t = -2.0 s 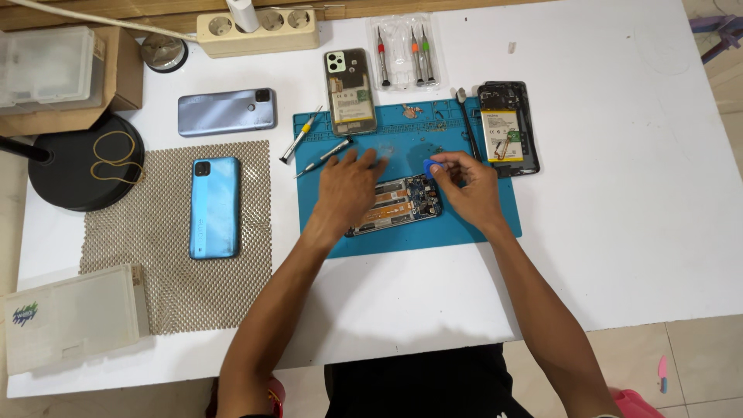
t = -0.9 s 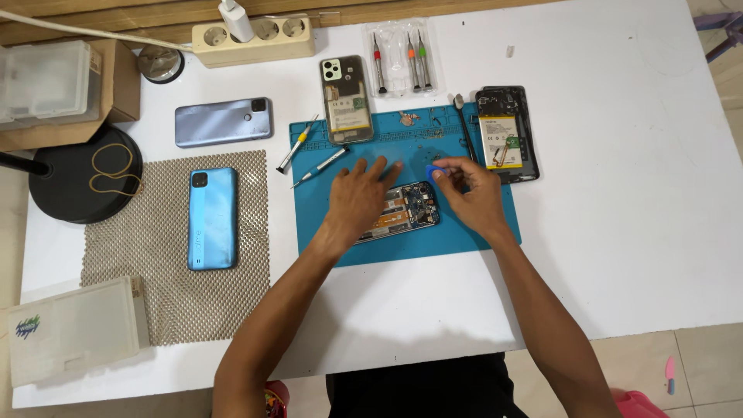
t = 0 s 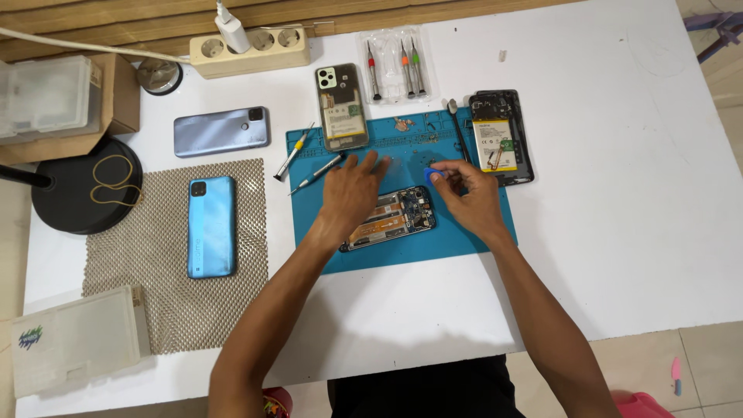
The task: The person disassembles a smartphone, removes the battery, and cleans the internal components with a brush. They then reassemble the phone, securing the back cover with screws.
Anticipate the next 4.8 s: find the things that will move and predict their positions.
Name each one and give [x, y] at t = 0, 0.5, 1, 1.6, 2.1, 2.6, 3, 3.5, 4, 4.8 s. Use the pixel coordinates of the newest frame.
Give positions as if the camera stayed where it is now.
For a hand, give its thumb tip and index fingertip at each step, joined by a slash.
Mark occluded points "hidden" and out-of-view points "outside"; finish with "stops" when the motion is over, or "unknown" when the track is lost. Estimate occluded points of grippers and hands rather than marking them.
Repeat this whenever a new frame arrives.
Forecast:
opened smartphone chassis with orange flex cables: [387, 217] [387, 217] [387, 217] [387, 217] [387, 217] [387, 217] [387, 217] [387, 217] [393, 218] [392, 199]
blue plastic pry pick: [430, 175] [429, 177] [429, 176] [431, 175] [431, 175] [431, 175] [430, 175] [428, 178] [424, 182] [417, 189]
left hand: [373, 184]/[387, 159] [377, 185]/[395, 157] [371, 189]/[391, 163] [361, 181]/[379, 159] [388, 165]/[379, 167] [380, 155]/[372, 170] [379, 161]/[383, 162] [383, 206]/[373, 173] [387, 252]/[379, 194] [404, 232]/[383, 179]
right hand: [432, 177]/[431, 169] [431, 178]/[431, 169] [431, 178]/[430, 169] [434, 178]/[433, 169] [434, 178]/[433, 168] [433, 177]/[433, 168] [432, 178]/[433, 169] [431, 180]/[431, 168] [429, 185]/[426, 174] [420, 189]/[418, 179]

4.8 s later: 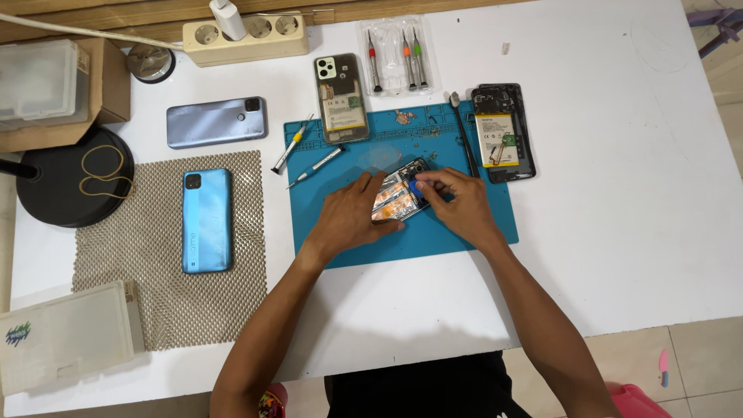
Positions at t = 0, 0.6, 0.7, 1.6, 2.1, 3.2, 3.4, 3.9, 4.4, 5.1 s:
left hand: [402, 231]/[381, 177] [401, 229]/[383, 175] [403, 229]/[383, 173] [410, 227]/[384, 164] [408, 222]/[386, 163] [403, 219]/[393, 168] stops
right hand: [418, 187]/[416, 177] [420, 184]/[423, 179] [421, 185]/[427, 181] [431, 186]/[421, 195] [407, 190]/[413, 180] [401, 190]/[407, 191] [401, 191]/[407, 194] [401, 192]/[408, 184] [402, 191]/[407, 190] [403, 193]/[404, 200]

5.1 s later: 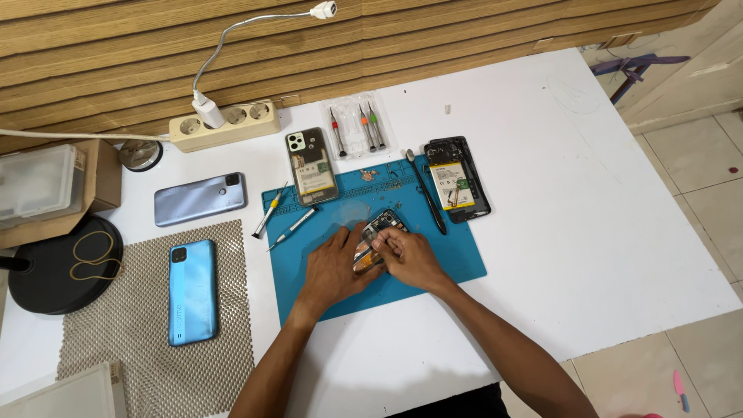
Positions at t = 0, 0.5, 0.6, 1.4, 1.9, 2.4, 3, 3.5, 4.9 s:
left hand: [383, 270]/[361, 224] [382, 269]/[361, 223] [382, 269]/[362, 223] [386, 273]/[363, 224] [362, 255]/[353, 222] [360, 258]/[356, 227] [352, 255]/[354, 234] [348, 252]/[355, 236] [348, 244]/[346, 243]
right hand: [375, 245]/[378, 252] [370, 245]/[379, 243] [371, 245]/[381, 241] [373, 244]/[373, 245] [372, 248]/[375, 230] [368, 249]/[370, 236] [369, 248]/[372, 234] [369, 248]/[370, 245] [374, 237]/[365, 235]

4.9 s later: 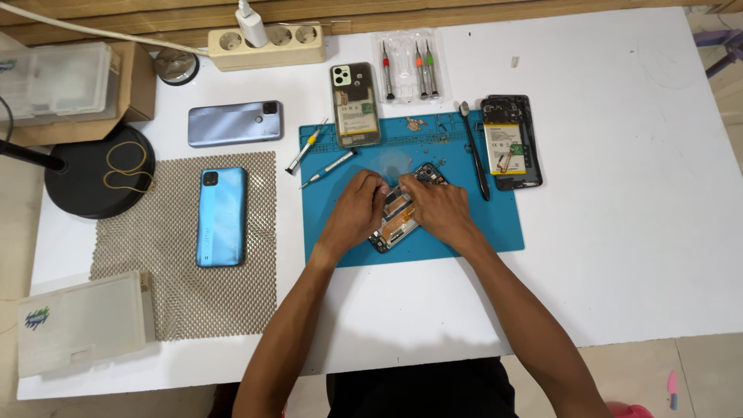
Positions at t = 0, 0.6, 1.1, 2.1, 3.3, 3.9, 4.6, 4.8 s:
left hand: [386, 190]/[383, 188] [405, 230]/[390, 187] [405, 231]/[391, 185] [408, 238]/[393, 186] [412, 250]/[392, 193] [405, 242]/[389, 187] [380, 204]/[388, 198] [377, 203]/[383, 198]
right hand: [414, 187]/[404, 183] [402, 206]/[401, 189] [403, 192]/[402, 187] [402, 193]/[403, 188] [403, 191]/[403, 190] [409, 205]/[407, 200] [412, 195]/[413, 196] [412, 192]/[414, 196]

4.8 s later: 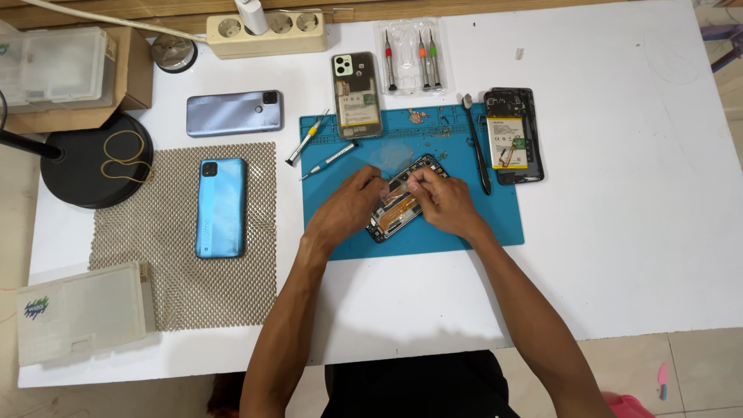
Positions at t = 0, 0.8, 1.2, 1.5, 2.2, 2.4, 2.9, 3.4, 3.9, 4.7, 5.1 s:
blue plastic pry pick: hidden hidden hidden hidden hidden hidden hidden [433, 206] [434, 208] [480, 173] [477, 175]
left hand: [377, 198]/[383, 192] [377, 200]/[380, 197] [385, 202]/[374, 205] [385, 203]/[373, 204] [397, 207]/[383, 211] [399, 204]/[384, 209] [398, 224]/[387, 204] [393, 226]/[397, 218] [401, 223]/[388, 204] [413, 235]/[385, 187] [411, 222]/[378, 179]
right hand: [411, 187]/[414, 190] [410, 183]/[414, 187] [408, 182]/[414, 183] [408, 183]/[410, 183] [401, 182]/[409, 182] [399, 187]/[409, 184] [413, 185]/[416, 192] [422, 207]/[406, 190] [419, 214]/[417, 211] [470, 172]/[466, 138] [451, 169]/[456, 167]

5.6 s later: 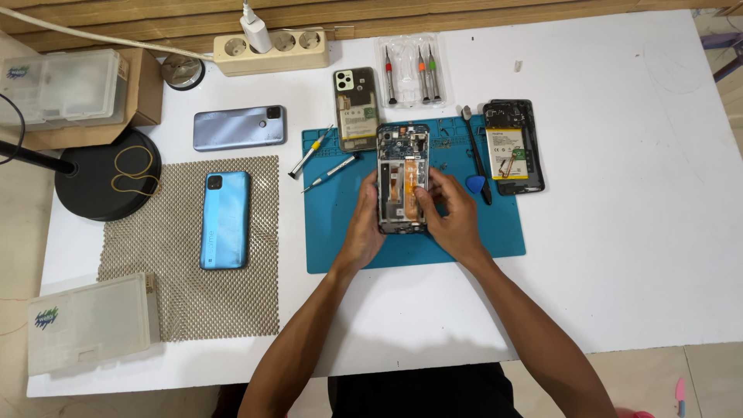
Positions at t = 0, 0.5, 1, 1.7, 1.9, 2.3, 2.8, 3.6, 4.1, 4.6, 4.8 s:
left hand: [372, 186]/[388, 166] [375, 188]/[388, 165] [399, 194]/[395, 171] [409, 206]/[387, 167] [409, 205]/[391, 168] [414, 212]/[404, 169] [412, 209]/[394, 166] [379, 191]/[383, 156] [387, 189]/[381, 157] [395, 195]/[379, 158] [399, 197]/[379, 157]
right hand: [418, 194]/[421, 170] [395, 218]/[409, 205] [410, 203]/[414, 204] [415, 198]/[420, 183] [406, 203]/[409, 183] [403, 204]/[406, 187] [404, 214]/[408, 207] [390, 229]/[400, 197] [398, 225]/[405, 197] [406, 222]/[408, 196] [410, 221]/[410, 196]

